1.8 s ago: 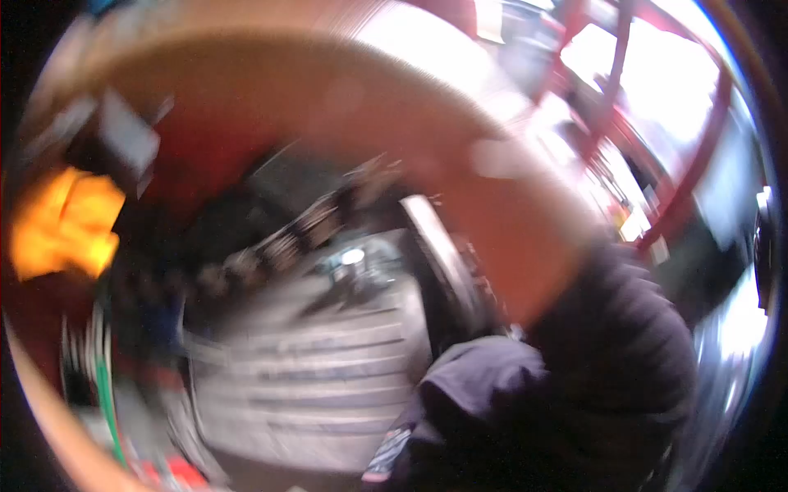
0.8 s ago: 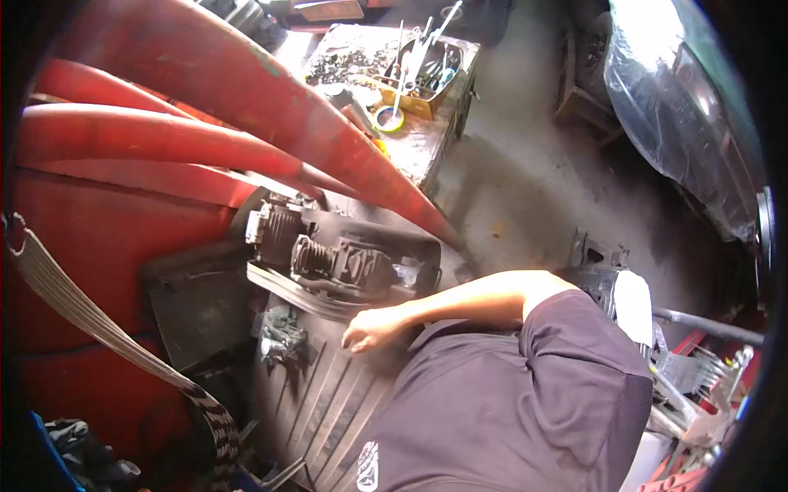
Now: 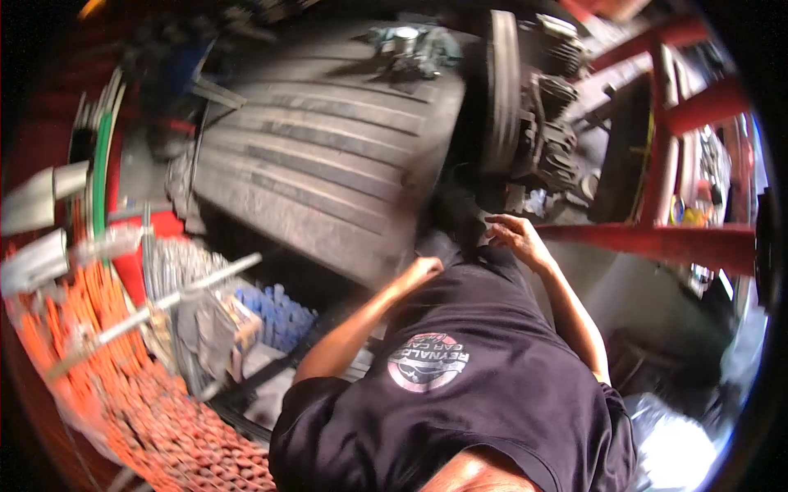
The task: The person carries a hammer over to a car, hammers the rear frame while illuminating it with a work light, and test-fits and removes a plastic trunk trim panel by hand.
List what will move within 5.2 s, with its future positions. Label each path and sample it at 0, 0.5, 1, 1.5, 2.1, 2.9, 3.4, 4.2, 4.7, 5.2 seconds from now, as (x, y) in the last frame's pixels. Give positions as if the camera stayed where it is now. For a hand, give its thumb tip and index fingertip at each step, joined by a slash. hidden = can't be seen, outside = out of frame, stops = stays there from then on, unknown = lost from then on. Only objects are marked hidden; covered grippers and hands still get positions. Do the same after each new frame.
left hand: (439, 271)/(438, 270) (336, 263)/(340, 258) (257, 147)/(261, 147) (205, 48)/(216, 46) (181, 41)/(187, 40) (197, 38)/(196, 36) (196, 36)/(194, 35) (193, 43)/(190, 43) (187, 51)/(191, 49) (200, 92)/(202, 87)
right hand: (494, 226)/(487, 220) (435, 212)/(424, 204) (377, 135)/(374, 128) (371, 142)/(374, 116) (370, 138)/(377, 121) (371, 138)/(377, 128) (372, 139)/(378, 125) (364, 135)/(372, 116) (366, 136)/(374, 117) (373, 122)/(378, 112)

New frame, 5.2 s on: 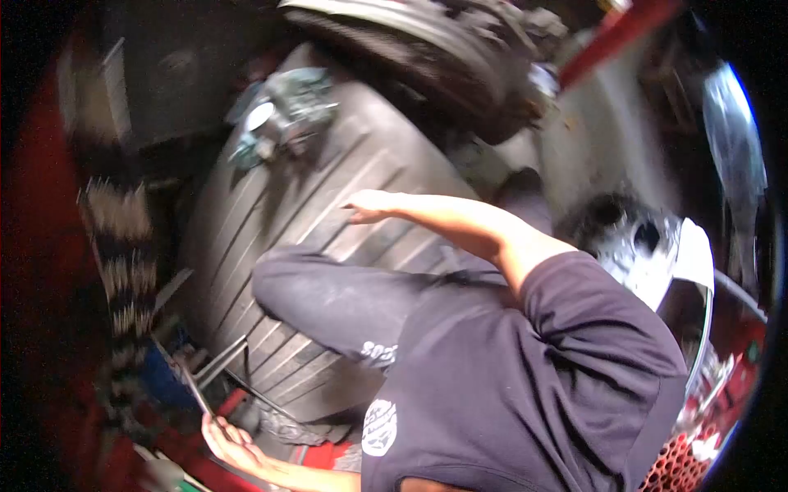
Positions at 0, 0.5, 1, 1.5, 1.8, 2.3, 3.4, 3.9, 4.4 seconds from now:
metal hammer with dark grip: (195, 391) (589, 139) (676, 151) (689, 135) (695, 96) hidden hidden hidden hidden
left hand: (202, 416)/(198, 407) (594, 181)/(589, 179) (672, 116)/(662, 100) (680, 35)/(678, 38) unknown
right hand: (350, 220)/(339, 206) (592, 162)/(562, 170) (674, 142)/(671, 144) (686, 136)/(688, 139) (696, 99)/(696, 101) unknown

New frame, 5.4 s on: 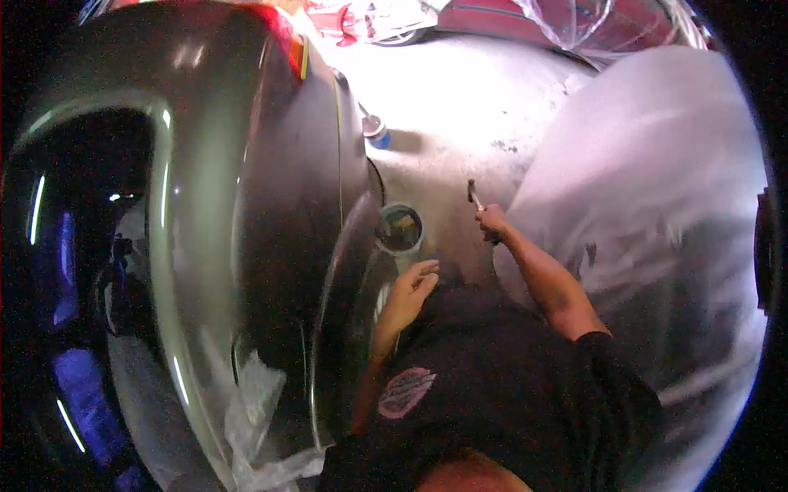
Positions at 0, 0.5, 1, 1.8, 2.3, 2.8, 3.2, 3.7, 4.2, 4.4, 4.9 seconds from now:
metal hammer with dark grip: (479, 207) (483, 95) (400, 24) (273, 17) (251, 2) outside outside outside outside outside outside
left hand: (431, 284)/(434, 268) (404, 59)/(407, 63) outside outside outside (241, 13)/(243, 15) outside outside outside outside outside
right hand: (469, 220)/(475, 223) (480, 100)/(482, 104) (404, 26)/(408, 27) (276, 15)/(277, 18) (252, 1)/(253, 3) outside outside outside outside outside outside

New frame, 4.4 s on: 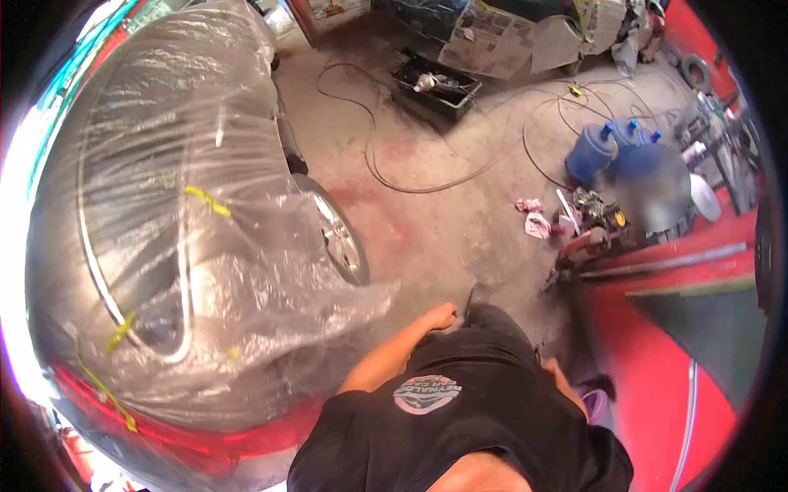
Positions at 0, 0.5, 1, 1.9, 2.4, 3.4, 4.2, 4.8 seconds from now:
metal hammer with dark grip: (462, 265) (471, 123) (377, 94) (343, 37) (330, 30) (370, 46) (380, 45) (380, 46)
left hand: (451, 318)/(454, 315) (422, 205)/(420, 203) (363, 124)/(366, 127) (325, 38)/(324, 40) (315, 24)/(315, 26) outside outside outside
right hand: (534, 359)/(535, 367) (474, 138)/(475, 139) (391, 92)/(389, 92) (344, 37)/(348, 39) (327, 30)/(332, 31) (363, 49)/(368, 50) (375, 50)/(378, 52) (374, 51)/(378, 52)

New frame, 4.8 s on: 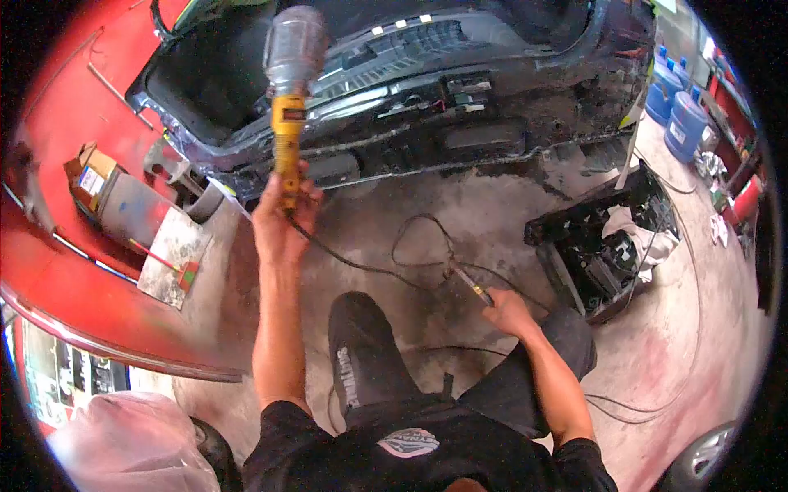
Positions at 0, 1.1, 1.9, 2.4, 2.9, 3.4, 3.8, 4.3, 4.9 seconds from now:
metal hammer with dark grip: (470, 283) (500, 254) (587, 67) (542, 28) (539, 21) (547, 35) (543, 21) (555, 19) (560, 17)
yellow corded work light: (289, 108) (426, 81) (407, 47) stops
left hand: (272, 175)/(292, 159) (410, 126)/(414, 122) (385, 78)/(382, 78) stops
right hand: (486, 311)/(491, 300) (504, 289)/(510, 276) (606, 129)/(611, 105) (579, 59)/(565, 31) (579, 46)/(565, 23) (585, 61)/(571, 37) (584, 43)/(567, 16) (595, 51)/(576, 25) (595, 47)/(579, 20)

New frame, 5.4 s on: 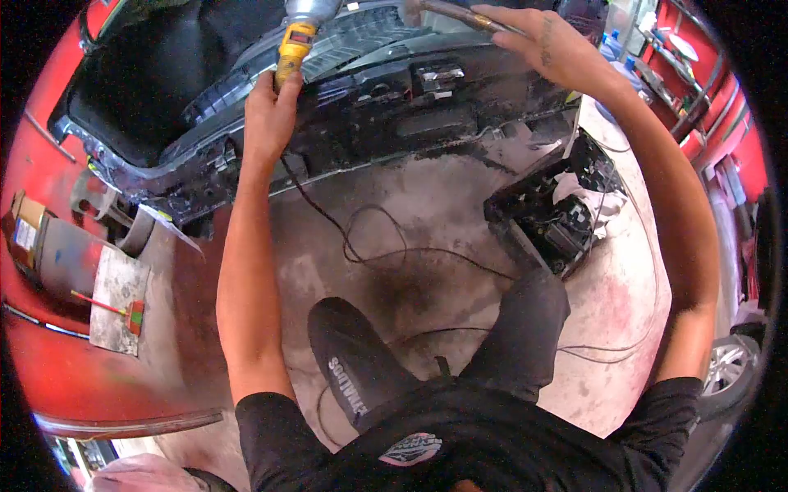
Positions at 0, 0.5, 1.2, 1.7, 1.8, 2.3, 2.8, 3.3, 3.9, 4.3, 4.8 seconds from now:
metal hammer with dark grip: (459, 14) hidden hidden hidden (505, 8) (532, 15) (525, 10) (518, 6) hidden hidden hidden
yellow corded work light: (298, 38) (307, 48) (305, 47) (309, 48) (309, 48) (363, 25) (370, 31) (381, 40) (376, 50) (375, 52) hidden
left hand: (300, 74)/(289, 84) (304, 82)/(286, 93) (303, 83)/(287, 89) (305, 83)/(292, 93) (302, 82)/(290, 90) (349, 69)/(342, 76) (370, 77)/(368, 89) (380, 87)/(377, 95) (374, 96)/(372, 103) (371, 100)/(369, 107) unknown
right hand: (502, 34)/(480, 9) outside outside (520, 4)/outside (534, 18)/outside (561, 38)/(547, 14) (538, 23)/outside (551, 17)/outside (560, 4)/outside (564, 23)/outside (527, 15)/outside

